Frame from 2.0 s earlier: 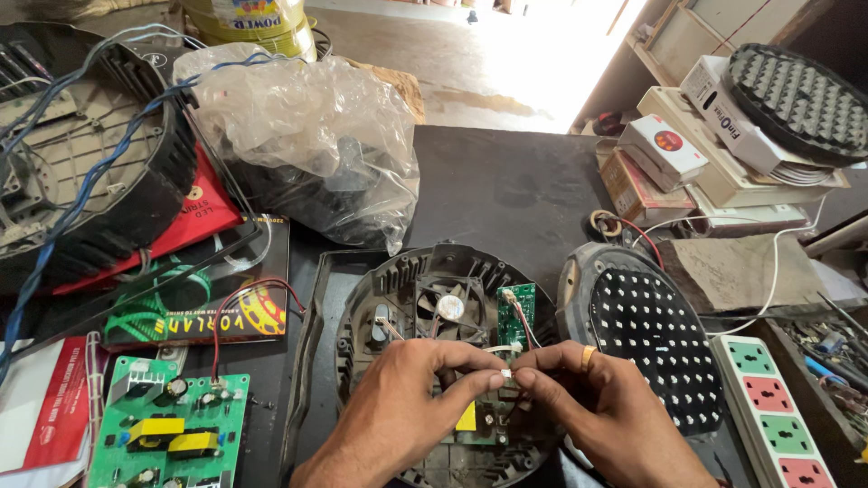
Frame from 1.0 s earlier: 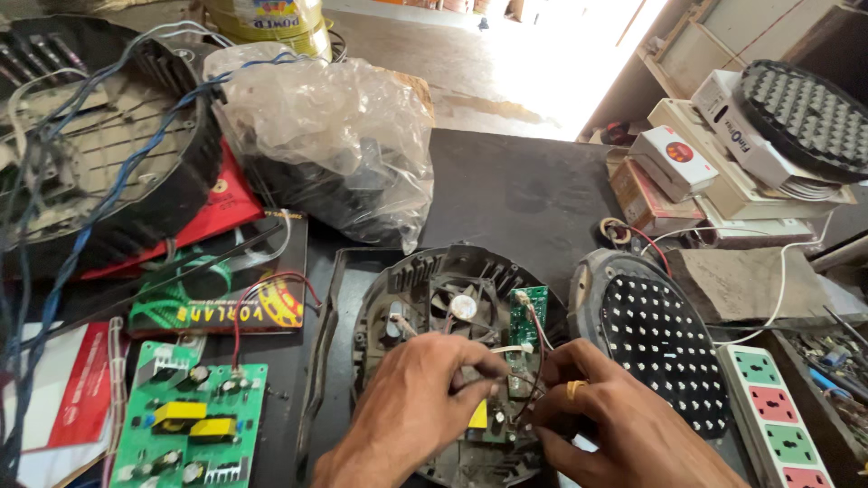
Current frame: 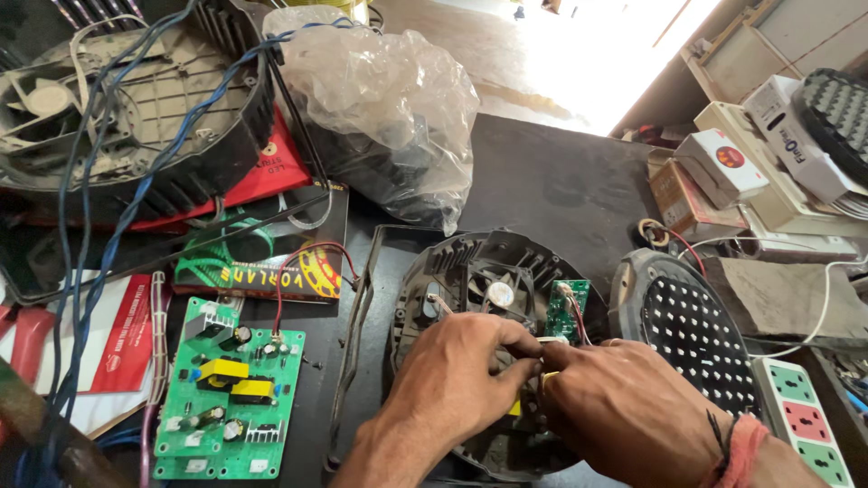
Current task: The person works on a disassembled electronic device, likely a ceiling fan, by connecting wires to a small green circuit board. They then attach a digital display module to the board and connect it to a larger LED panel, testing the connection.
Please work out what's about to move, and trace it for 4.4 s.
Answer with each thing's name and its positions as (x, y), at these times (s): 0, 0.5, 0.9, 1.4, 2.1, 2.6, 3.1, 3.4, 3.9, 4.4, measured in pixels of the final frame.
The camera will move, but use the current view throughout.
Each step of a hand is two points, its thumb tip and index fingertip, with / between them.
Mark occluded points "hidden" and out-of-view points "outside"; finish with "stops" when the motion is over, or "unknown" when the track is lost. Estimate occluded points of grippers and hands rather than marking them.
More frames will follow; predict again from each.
left hand: (534, 367)/(534, 346) (534, 364)/(534, 347) (528, 354)/(531, 338) (529, 357)/(532, 338) (529, 354)/(536, 336) (526, 355)/(536, 329) (534, 357)/(537, 339) (530, 355)/(536, 334) (516, 355)/(531, 329) (513, 348)/(525, 323)
right hand: (573, 417)/(580, 415) (572, 423)/(580, 416) (563, 426)/(577, 421) (567, 422)/(557, 408) (576, 423)/(576, 418) (559, 410)/(545, 391) (568, 413)/(569, 411) (560, 411)/(564, 407) (558, 414)/(554, 403) (554, 409)/(557, 390)

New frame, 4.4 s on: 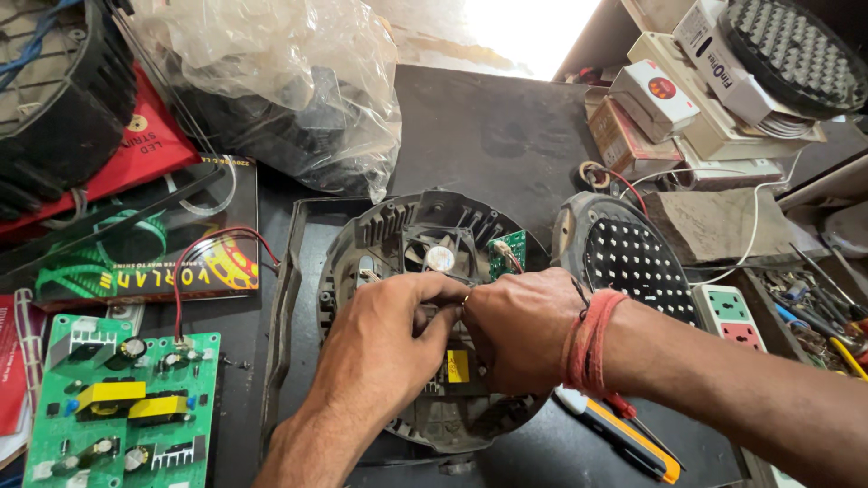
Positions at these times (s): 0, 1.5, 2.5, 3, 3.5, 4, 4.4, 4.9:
thin wire with small white connector: hidden (503, 388) (513, 370) (508, 364) (506, 380) (507, 376) (505, 375) (508, 369)
left hand: (448, 314)/(461, 285) (491, 383)/(491, 359) (496, 386)/(501, 370) (487, 380)/(501, 372) (475, 382)/(501, 370) (480, 380)/(503, 369) (475, 377)/(501, 368) (491, 375)/(491, 358)
right hand: (500, 371)/(503, 350) (579, 373)/(581, 357) (531, 386)/(533, 350) (526, 383)/(524, 356) (547, 404)/(528, 390) (534, 398)/(526, 380) (524, 399)/(520, 382) (523, 385)/(523, 347)

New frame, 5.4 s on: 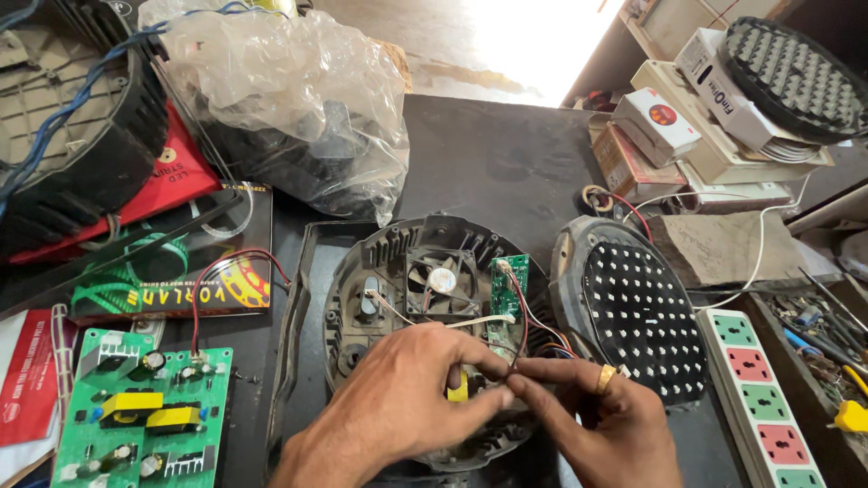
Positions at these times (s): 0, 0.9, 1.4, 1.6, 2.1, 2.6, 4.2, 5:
thin wire with small white connector: (509, 377) (500, 383) (496, 390) (498, 390) (499, 391) (496, 393) (498, 388) hidden
left hand: (498, 395)/(497, 369) (481, 365)/(486, 342) (458, 317)/(466, 302) (461, 318)/(469, 303) (463, 322)/(466, 308) (468, 324)/(466, 307) (461, 317)/(462, 296) (475, 329)/(476, 318)
right hand: (525, 390)/(523, 368) (515, 402)/(509, 375) (517, 403)/(507, 383) (514, 403)/(503, 380) (508, 402)/(509, 383) (508, 403)/(510, 384) (501, 405)/(513, 395) (509, 402)/(523, 389)

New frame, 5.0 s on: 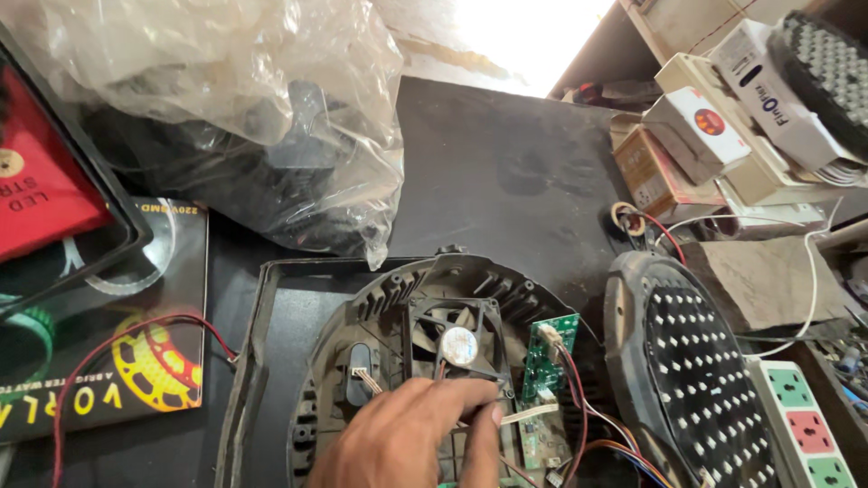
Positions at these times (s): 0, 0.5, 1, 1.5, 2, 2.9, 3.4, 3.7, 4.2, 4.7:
small green display board: (549, 352) (549, 352) (549, 352) (549, 352) (549, 352) (549, 352) (549, 352) (549, 352) (549, 352) (537, 374)
thin wire with small white connector: hidden hidden hidden (500, 470) outside outside outside outside outside hidden
left hand: (486, 421)/(485, 402) (491, 422)/(489, 403) (455, 405)/(453, 381) (450, 369)/(442, 341) (460, 403)/(452, 372) (461, 392)/(452, 366) (296, 348)/(336, 356) (266, 335)/(299, 340) (305, 325)/(317, 338) (354, 337)/(337, 352)

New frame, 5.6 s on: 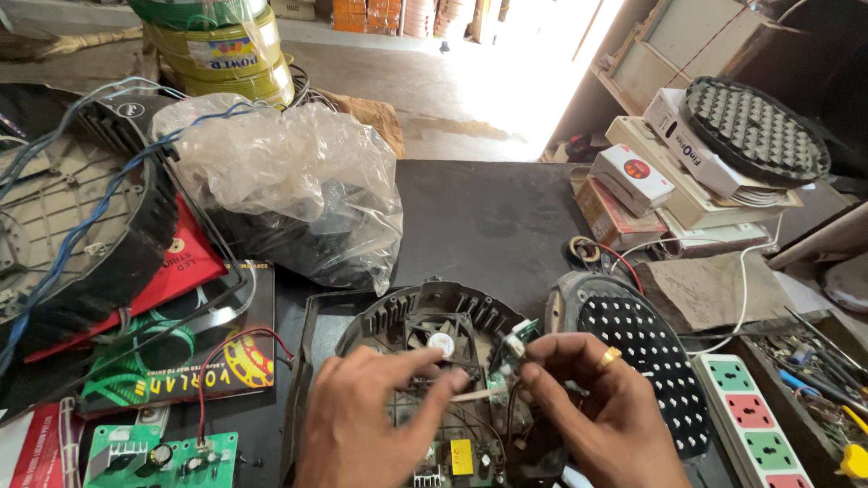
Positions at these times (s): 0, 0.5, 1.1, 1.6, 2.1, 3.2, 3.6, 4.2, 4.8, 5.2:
small green display board: (511, 347) (535, 367) (525, 369) (508, 370) (507, 376) (503, 376) (501, 375) (499, 369) (496, 348) (493, 350)
multicolored cable with white plug: (579, 424) (579, 424) (579, 424) (579, 424) (579, 424) (579, 424) (579, 424) (586, 422) (580, 425) (692, 385)
left hand: (458, 384)/(439, 355) (485, 354)/(470, 334) (504, 404)/(489, 339) (495, 401)/(467, 340) (480, 417)/(464, 356) (483, 420)/(465, 344) (484, 418)/(463, 345) (479, 405)/(463, 343) (482, 387)/(460, 340) (479, 380)/(461, 346)
right hand: (536, 378)/(535, 357) (571, 414)/(569, 391) (557, 411)/(572, 364) (524, 398)/(539, 336) (525, 397)/(532, 333) (575, 390)/(567, 332) (642, 360)/(631, 337) (607, 432)/(609, 421) (617, 425)/(609, 408) (710, 354)/(681, 355)

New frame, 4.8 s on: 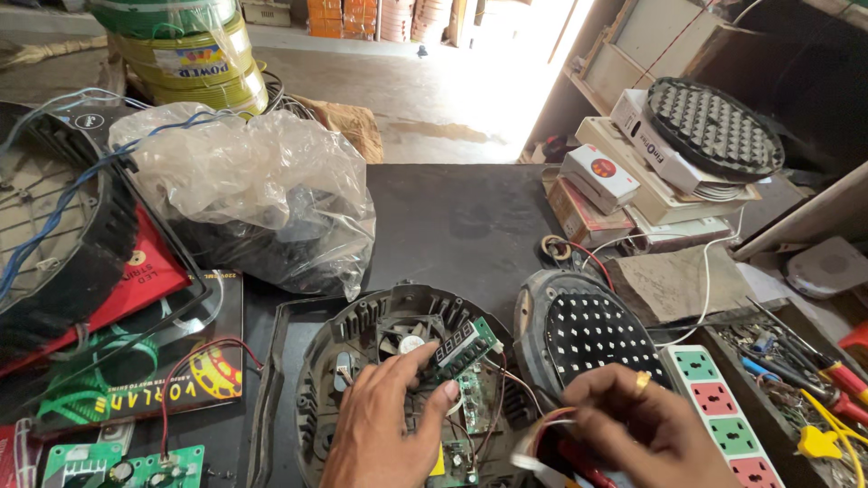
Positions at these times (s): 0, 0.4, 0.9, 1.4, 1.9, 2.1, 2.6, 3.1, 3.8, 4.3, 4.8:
small green display board: (462, 350) (460, 352) (462, 351) (458, 352) (460, 356) (460, 356) (476, 363) (476, 370) (476, 373) (480, 376) (483, 373)
round black LED panel: (608, 363) (613, 365) (623, 347) (614, 356) (606, 363) (612, 370) stops
multicolored cable with white plug: (548, 423) (655, 379) (702, 356) (661, 371) (548, 387) (519, 406) hidden hidden hidden hidden hidden
left hand: (448, 389)/(429, 343) (446, 382)/(430, 349) (446, 377)/(431, 357) (446, 377)/(429, 348) (435, 382)/(434, 355) (442, 394)/(443, 359) (464, 380)/(457, 353) (471, 387)/(470, 355) (472, 390)/(471, 360) stops
right hand: (584, 422)/(576, 406) (672, 348)/(646, 350) (736, 337)/(698, 327) (687, 354)/(666, 350) (565, 379)/(557, 365) (528, 391)/(529, 376) (496, 390)/(492, 376) (494, 402)/(494, 395) (497, 403)/(502, 392) stops

